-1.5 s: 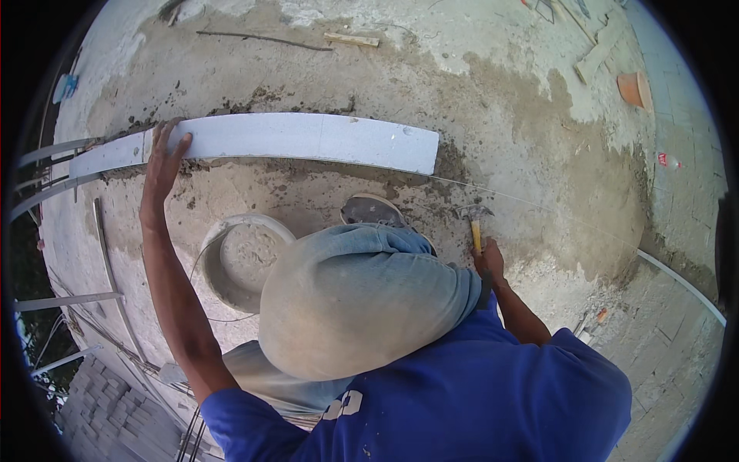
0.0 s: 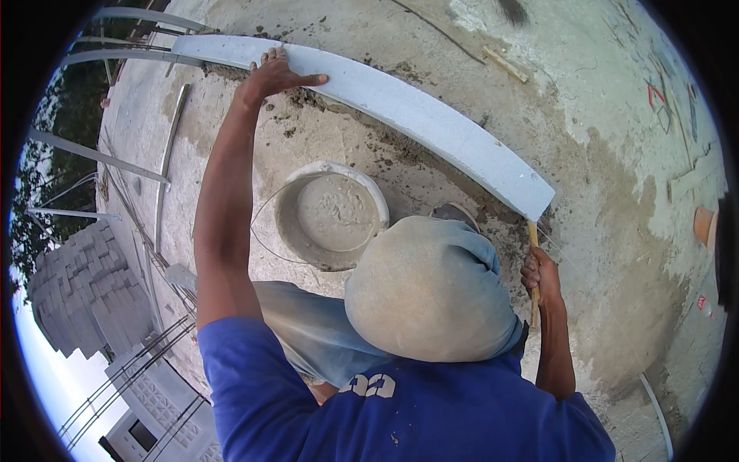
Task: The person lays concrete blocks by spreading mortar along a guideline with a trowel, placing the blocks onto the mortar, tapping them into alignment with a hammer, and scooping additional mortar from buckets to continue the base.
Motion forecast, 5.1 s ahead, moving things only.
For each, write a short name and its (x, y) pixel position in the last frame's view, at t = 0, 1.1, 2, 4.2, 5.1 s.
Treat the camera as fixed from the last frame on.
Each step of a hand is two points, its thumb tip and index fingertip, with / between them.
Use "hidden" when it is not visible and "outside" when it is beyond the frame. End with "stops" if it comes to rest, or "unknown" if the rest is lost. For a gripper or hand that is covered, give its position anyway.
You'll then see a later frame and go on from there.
yellow-handled claw hammer: (535, 246) (467, 96) (484, 129) (481, 227) (441, 189)
left hand: (323, 87)/(280, 53) (330, 85)/(281, 50) (326, 87)/(278, 49) (309, 59)/(279, 43) (294, 51)/(298, 38)
right hand: (532, 247)/(528, 253) (476, 109)/(476, 112) (512, 148)/(505, 118) (500, 247)/(501, 230) (462, 210)/(463, 193)

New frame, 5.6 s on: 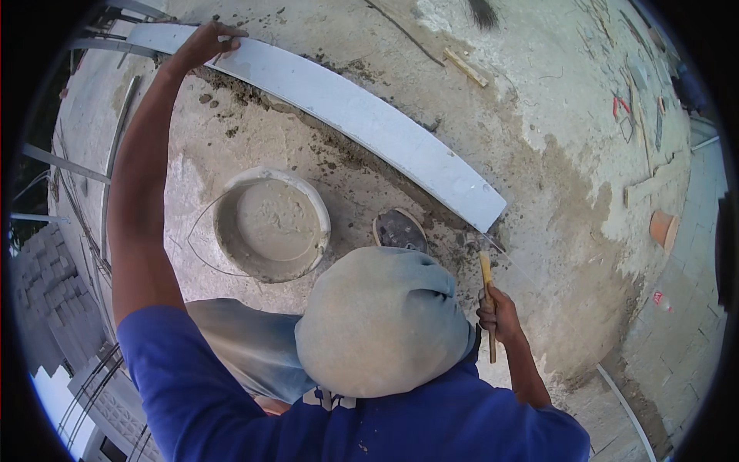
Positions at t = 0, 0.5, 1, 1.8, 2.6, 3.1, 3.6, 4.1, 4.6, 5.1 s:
yellow-handled claw hammer: (486, 271) (487, 261) (482, 257) (486, 257) (508, 275) (504, 255) (504, 276) (497, 284) (522, 201) (512, 181)
left hand: (243, 41)/(252, 29) (251, 41)/(259, 31) (246, 40)/(256, 30) (244, 40)/(254, 30) (279, 51)/(277, 64) (278, 51)/(260, 61) (274, 48)/(255, 57) (254, 50)/(249, 61) (251, 50)/(261, 64) (260, 56)/(271, 67)
right hand: (490, 282)/(487, 298) (492, 254)/(489, 271) (482, 259)/(478, 271) (486, 259)/(480, 269) (514, 296)/(523, 302) (509, 283)/(521, 287) (504, 288)/(518, 283) (493, 295)/(505, 287) (521, 227)/(525, 220) (523, 206)/(525, 198)

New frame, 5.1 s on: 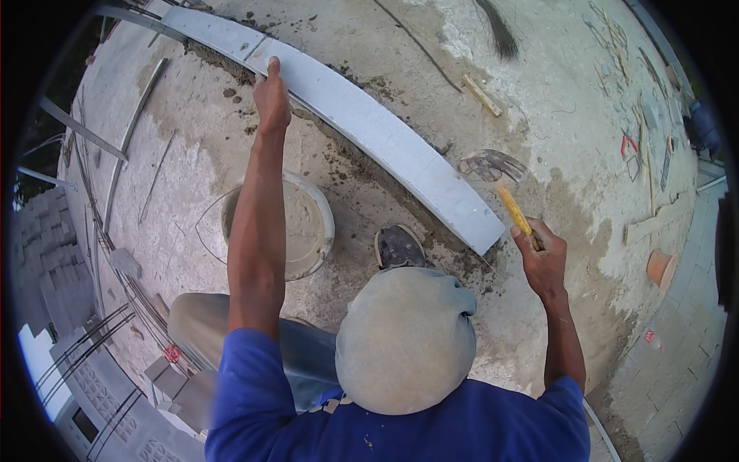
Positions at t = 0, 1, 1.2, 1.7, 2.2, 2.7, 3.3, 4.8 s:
yellow-handled claw hammer: (512, 206) (450, 120) (451, 116) (488, 115) (372, 43) (272, 29) (296, 45) (305, 23)
left hand: (281, 59)/(290, 71) (328, 90)/(309, 95) (308, 92)/(308, 108) (278, 78)/(273, 86) (281, 52)/(269, 51) (277, 53)/(270, 53) (235, 73)/(270, 55) (267, 62)/(271, 55)
right hand: (520, 231)/(523, 223) (467, 145)/(465, 138) (469, 145)/(468, 138) (502, 141)/(500, 138) (397, 62)/(399, 55) (294, 34)/(302, 35) (323, 55)/(327, 49) (330, 38)/(334, 32)

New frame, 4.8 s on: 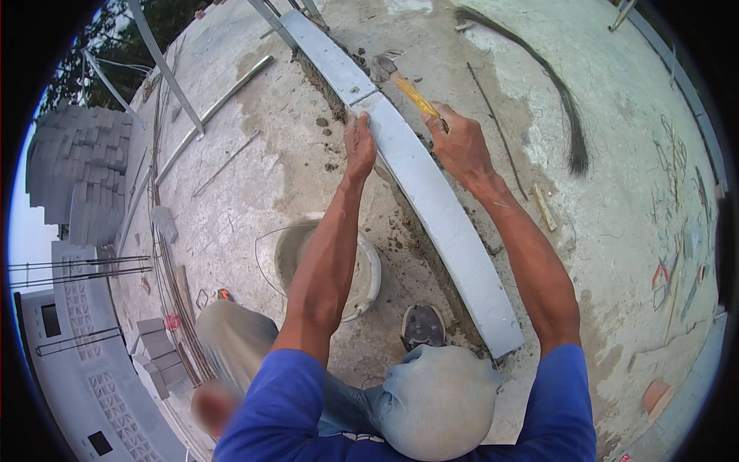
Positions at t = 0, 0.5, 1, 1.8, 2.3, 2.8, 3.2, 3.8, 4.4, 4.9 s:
yellow-handled claw hammer: (412, 94) (374, 87) (372, 74) (421, 91) (562, 244) (480, 431) (486, 374) (489, 376) (475, 406) hidden
left hand: (365, 113)/(370, 106) (370, 114)/(375, 108) (370, 114)/(373, 104) (371, 114)/(377, 110) (360, 106)/(371, 112) (356, 106)/(360, 105) (357, 104)/(357, 104) (362, 111)/(361, 105) (349, 104)/(365, 110) (332, 113)/(329, 113)
right hand: (430, 119)/(434, 112) (389, 100)/(395, 98) (388, 97)/(393, 90) (432, 106)/(436, 108) (562, 268)/(556, 274) (482, 441)/(472, 447) (486, 375)/(478, 384) (491, 380)/(483, 388) (463, 415)/(463, 421) (467, 438)/(465, 439)

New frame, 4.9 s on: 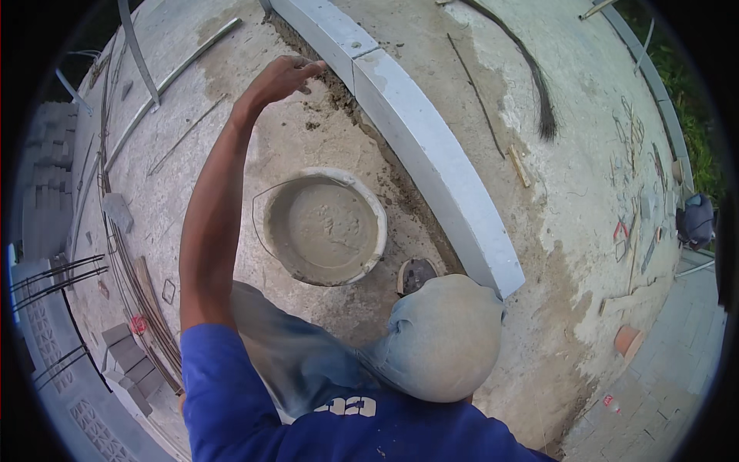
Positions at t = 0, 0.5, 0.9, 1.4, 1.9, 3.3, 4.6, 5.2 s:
white mortar bucket: (324, 226) (324, 226) (336, 217) (329, 235) stops
wooden-handled trowel: hidden (223, 339) hidden hidden hidden (216, 359) (271, 352) (470, 373)
left hand: (326, 65)/(314, 69) (293, 167)/(282, 174) (306, 157)/(297, 173) (305, 129)/(309, 149) (357, 205)/(334, 193) unknown
right hand: (465, 390)/(462, 392) (468, 442)/(468, 441) (466, 457)/(468, 455) (480, 396)/(481, 391) (511, 334)/(493, 325) (215, 334)/(211, 325) (317, 349)/(306, 339) (464, 385)/(467, 385)

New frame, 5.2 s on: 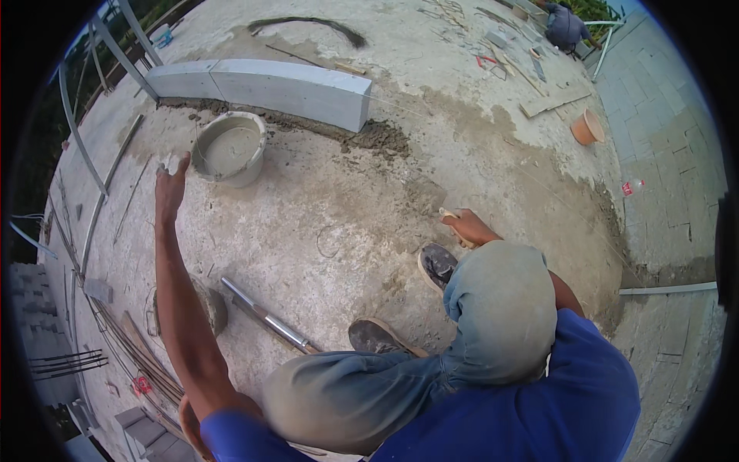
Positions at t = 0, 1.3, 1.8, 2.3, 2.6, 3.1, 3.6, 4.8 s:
white mortar bucket: (230, 149) (276, 228) (300, 219) (276, 230) stops
wooden-handled trowel: (436, 206) (354, 176) (309, 207) (396, 171) (465, 179) (536, 224) (433, 188) (562, 257)
left hand: (187, 154)/(164, 164) (216, 253)/(230, 265) (257, 232)/(259, 243) (218, 255)/(227, 270) (221, 253)/(223, 266) (217, 261)/(214, 266) (226, 251)/(225, 271) (223, 250)/(225, 261)
right hand: (444, 221)/(451, 226) (391, 194)/(388, 189) (335, 219)/(335, 215) (424, 186)/(414, 189) (480, 202)/(481, 190) (542, 244)/(545, 239) (437, 196)/(426, 208) (556, 260)/(561, 267)

